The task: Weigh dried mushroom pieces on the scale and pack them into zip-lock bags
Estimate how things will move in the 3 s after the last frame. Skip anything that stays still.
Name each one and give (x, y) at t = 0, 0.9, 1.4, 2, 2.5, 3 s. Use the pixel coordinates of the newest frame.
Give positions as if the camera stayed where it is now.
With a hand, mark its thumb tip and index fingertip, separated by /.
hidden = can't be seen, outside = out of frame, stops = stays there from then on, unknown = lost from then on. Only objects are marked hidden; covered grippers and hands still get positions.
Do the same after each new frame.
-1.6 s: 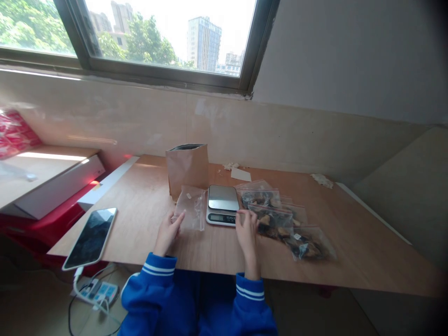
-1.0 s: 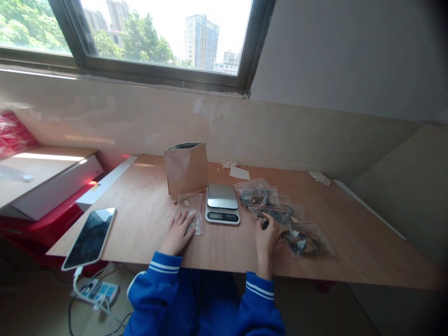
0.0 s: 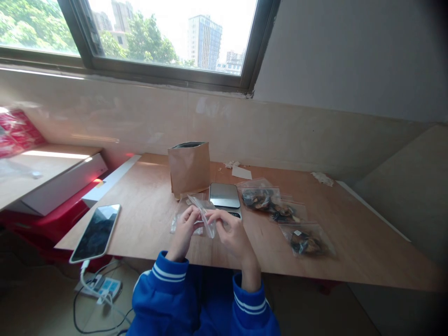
clear zip-lock bag with red seal: (201, 214) (196, 202) (194, 204) (194, 203) (197, 206) (217, 204)
left hand: (202, 209)/(200, 218) (204, 208)/(204, 210) (204, 209)/(203, 218) (205, 211)/(203, 221) (209, 214)/(205, 225) (192, 204)/(200, 205)
right hand: (217, 219)/(207, 226) (207, 212)/(202, 212) (206, 213)/(200, 217) (208, 213)/(202, 218) (217, 208)/(216, 212) (239, 201)/(236, 204)

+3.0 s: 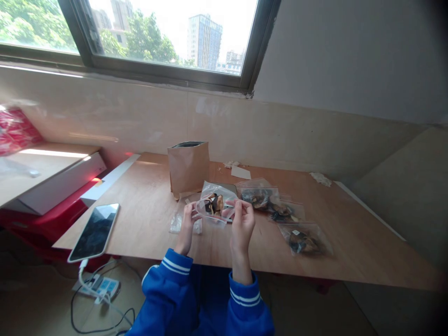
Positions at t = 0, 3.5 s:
clear zip-lock bag with red seal: (216, 203) (193, 205)
left hand: (191, 204)/(199, 205) (184, 195)/(189, 199)
right hand: (238, 201)/(235, 204) (198, 176)/(192, 173)

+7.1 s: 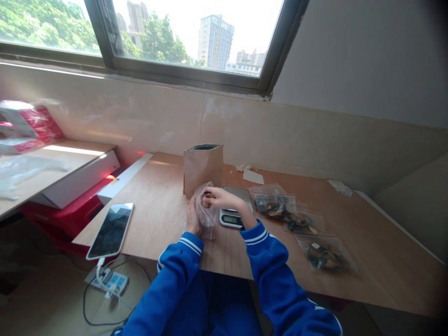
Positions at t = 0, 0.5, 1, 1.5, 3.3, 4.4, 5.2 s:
dried mushroom pieces: (206, 200) (207, 139) (204, 148) hidden hidden hidden hidden
dried mushroom pieces: hidden hidden hidden hidden (208, 215) (224, 160) hidden
right hand: (204, 201)/(202, 201) (206, 137)/(202, 135) (196, 147)/(199, 150) (193, 147)/(203, 159) (210, 224)/(209, 225) (221, 157)/(218, 155) (205, 145)/(200, 147)

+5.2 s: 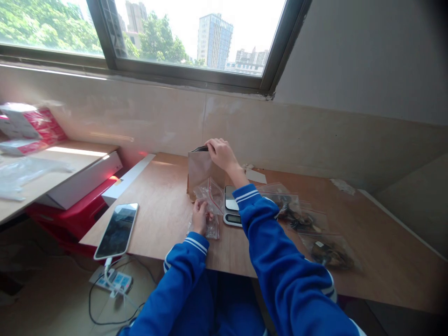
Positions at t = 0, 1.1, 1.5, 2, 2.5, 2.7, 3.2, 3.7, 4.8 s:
clear zip-lock bag with red seal: (209, 199) (236, 201) (235, 205) (220, 220) stops
clear zip-lock bag with red seal: (283, 203) (283, 203) (283, 203) (283, 203) (281, 206) (283, 205) (272, 209) (232, 224) (227, 211)
left hand: (207, 202)/(206, 202) (219, 206)/(217, 200) (220, 203)/(218, 207) (198, 206)/(190, 199) (210, 218)/(209, 206) (209, 218)/(208, 206) (238, 216)/(242, 215) (219, 210)/(215, 221) (228, 217)/(227, 229)
right hand: (209, 145)/(204, 148) (232, 212)/(235, 206) (232, 215)/(231, 212) (268, 209)/(270, 214) (264, 206)/(267, 202) (275, 202)/(274, 200) (282, 218)/(273, 211) (233, 244)/(223, 232) (231, 221)/(228, 225)

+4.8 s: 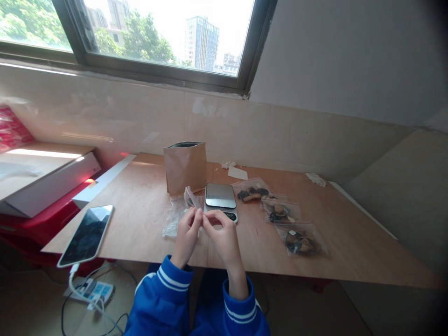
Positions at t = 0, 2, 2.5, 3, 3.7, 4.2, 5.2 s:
dried mushroom pieces: hidden (186, 201) (189, 199) (191, 199) (196, 138) (190, 132) (196, 146)
right hand: (203, 215)/(200, 219) (182, 203)/(185, 193) (186, 204)/(184, 194) (186, 197)/(185, 196) (192, 138)/(192, 136) (188, 133)/(186, 131) (186, 141)/(184, 145)

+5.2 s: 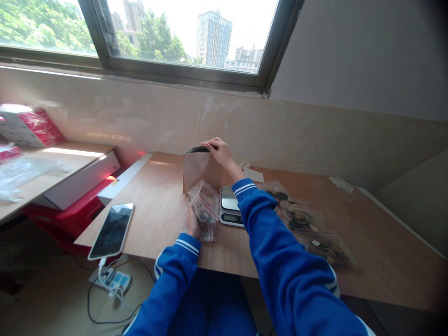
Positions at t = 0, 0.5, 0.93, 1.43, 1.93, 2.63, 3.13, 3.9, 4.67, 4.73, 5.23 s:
dried mushroom pieces: hidden hidden (200, 207) (202, 211) (205, 215) (209, 194) (200, 142) hidden hidden hidden hidden
right hand: (204, 142)/(202, 146) (211, 175)/(209, 181) (194, 215)/(193, 206) (197, 220)/(196, 210) (198, 229)/(197, 219) (208, 193)/(206, 191) (203, 141)/(199, 142) (192, 145)/(195, 156) (208, 199)/(206, 205) (207, 207)/(202, 209) (203, 234)/(204, 225)

